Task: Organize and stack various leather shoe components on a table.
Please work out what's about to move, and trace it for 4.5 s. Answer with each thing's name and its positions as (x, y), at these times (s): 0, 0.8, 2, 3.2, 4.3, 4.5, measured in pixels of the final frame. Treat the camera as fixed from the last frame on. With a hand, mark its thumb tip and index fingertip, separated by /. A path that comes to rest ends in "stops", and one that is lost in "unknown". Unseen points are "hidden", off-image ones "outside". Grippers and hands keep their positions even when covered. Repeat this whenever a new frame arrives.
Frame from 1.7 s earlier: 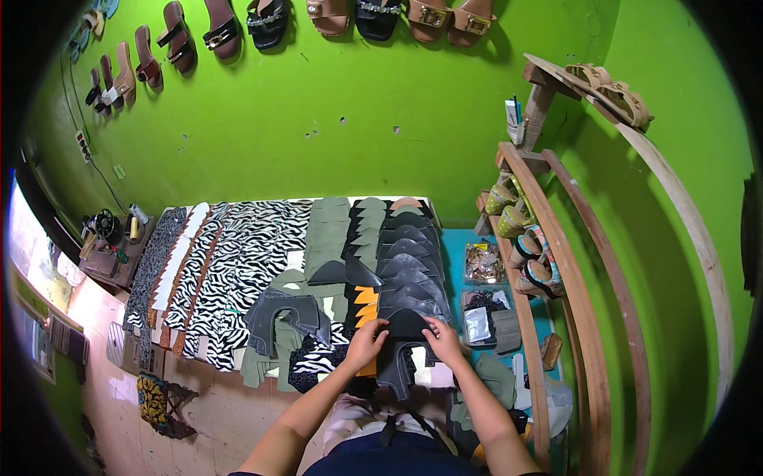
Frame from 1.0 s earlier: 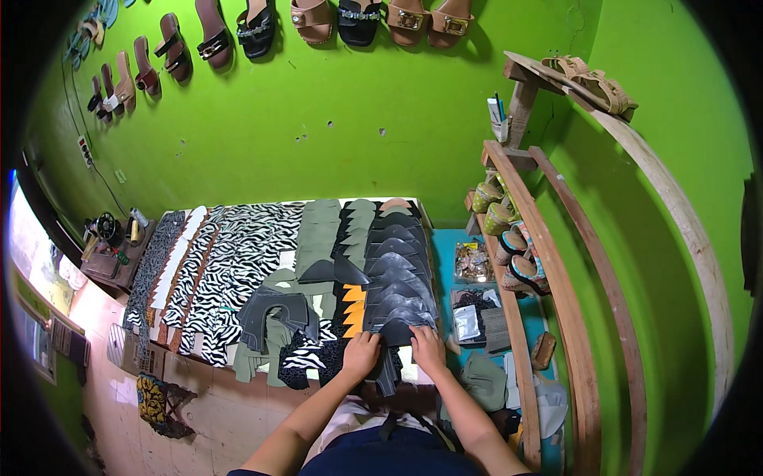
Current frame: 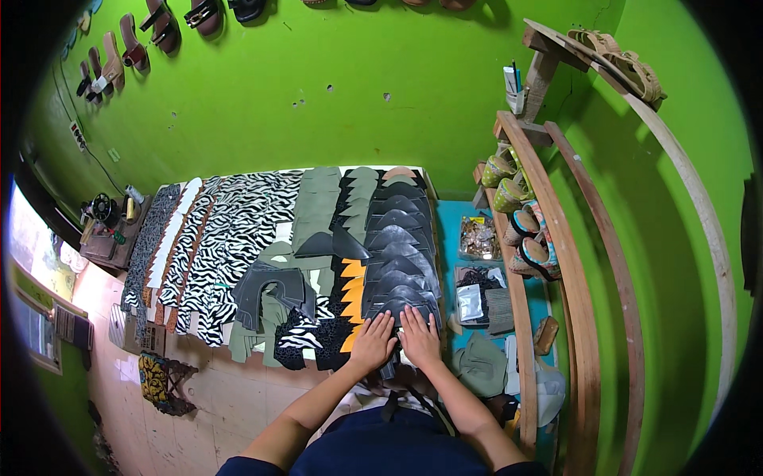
black U-shaped leather upper: (273, 276) (273, 276) (271, 278) (266, 282) (315, 291) (351, 298)
left hand: (395, 340)/(392, 318) (396, 335)/(392, 316) (271, 305)/(257, 281) (264, 306)/(253, 281) (312, 314)/(300, 282) (333, 315)/(333, 296)
right hand: (400, 334)/(403, 312) (403, 333)/(405, 314) (291, 297)/(309, 278) (293, 301)/(309, 284) (344, 311)/(360, 282) (380, 315)/(391, 290)

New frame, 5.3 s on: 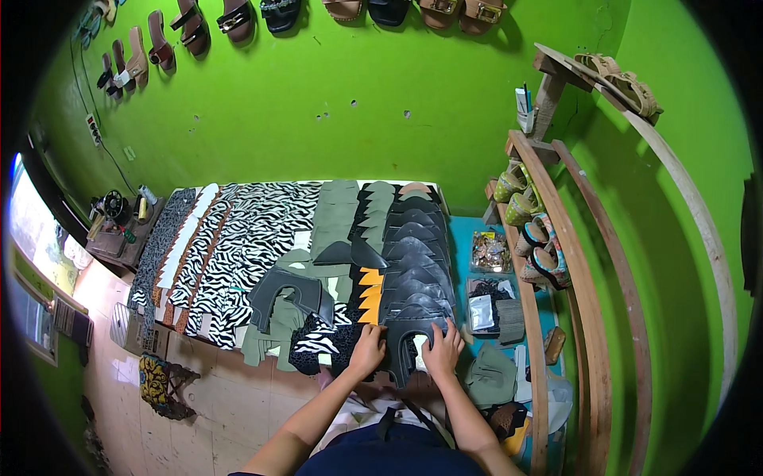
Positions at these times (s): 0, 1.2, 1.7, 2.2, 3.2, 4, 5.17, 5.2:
black triangular leather toe piece: (367, 255) (367, 255) (367, 255) (363, 255) (380, 262) (414, 318) stops
left hand: (384, 342)/(384, 329) (407, 348)/(404, 330) (377, 320)/(375, 308) (355, 285)/(353, 280) (368, 285)/(366, 285) (393, 329)/(386, 320) (402, 341)/(400, 322) (406, 343)/(404, 323)
right hand: (428, 342)/(435, 325) (410, 345)/(412, 326) (401, 312)/(404, 312) (364, 271)/(370, 253) (391, 267)/(393, 261) (430, 324)/(436, 312) (422, 337)/(424, 321) (417, 339)/(419, 321)

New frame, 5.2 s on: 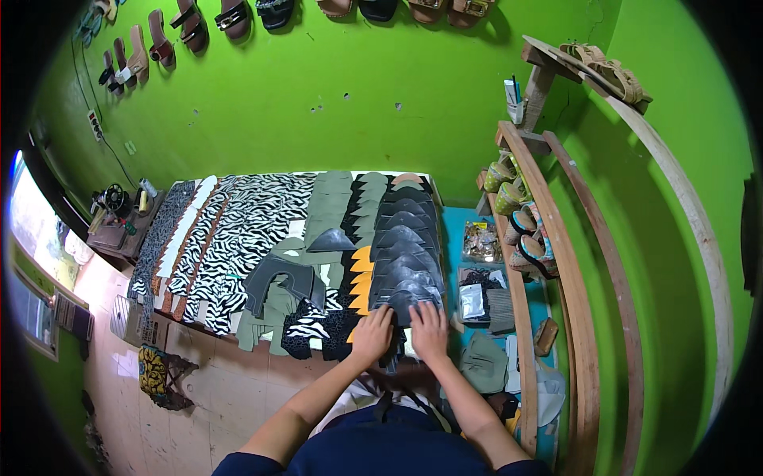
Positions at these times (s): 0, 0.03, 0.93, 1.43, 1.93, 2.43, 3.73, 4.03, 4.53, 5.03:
black U-shaped leather upper: (281, 268) (281, 268) (281, 268) (281, 268) (280, 268) (276, 271) (332, 268) (386, 289) (408, 309) (405, 317)
left hand: (391, 329)/(389, 309) (395, 330)/(393, 310) (385, 327)/(384, 317) (284, 293)/(277, 282) (275, 291)/(264, 269) (270, 288)/(262, 261) (303, 282)/(306, 282) (356, 303)/(355, 305) (381, 328)/(374, 324) (372, 335)/(368, 326)
right hand: (411, 324)/(413, 308) (406, 327)/(408, 309) (401, 326)/(405, 310) (315, 291)/(328, 280) (299, 290)/(314, 274) (296, 287)/(305, 268) (364, 285)/(373, 270) (423, 301)/(428, 285) (442, 320)/(442, 305) (437, 328)/(440, 312)

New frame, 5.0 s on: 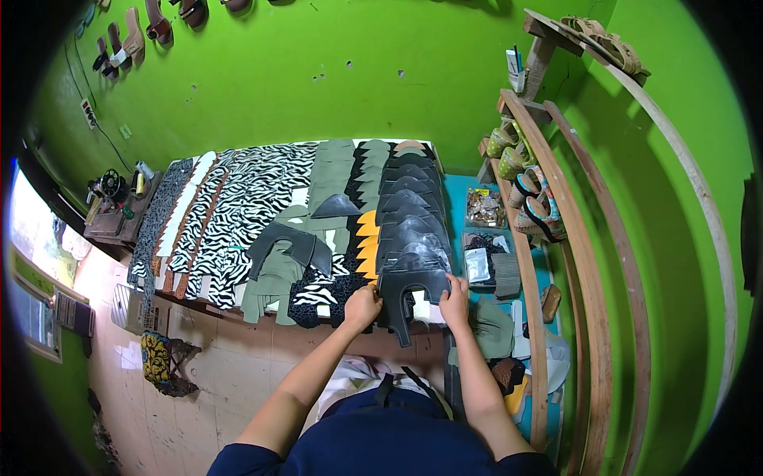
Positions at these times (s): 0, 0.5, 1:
left hand: (381, 300)/(377, 291) (406, 302)/(403, 279) (402, 301)/(402, 284)
right hand: (445, 292)/(449, 275) (414, 294)/(417, 272) (415, 298)/(417, 279)

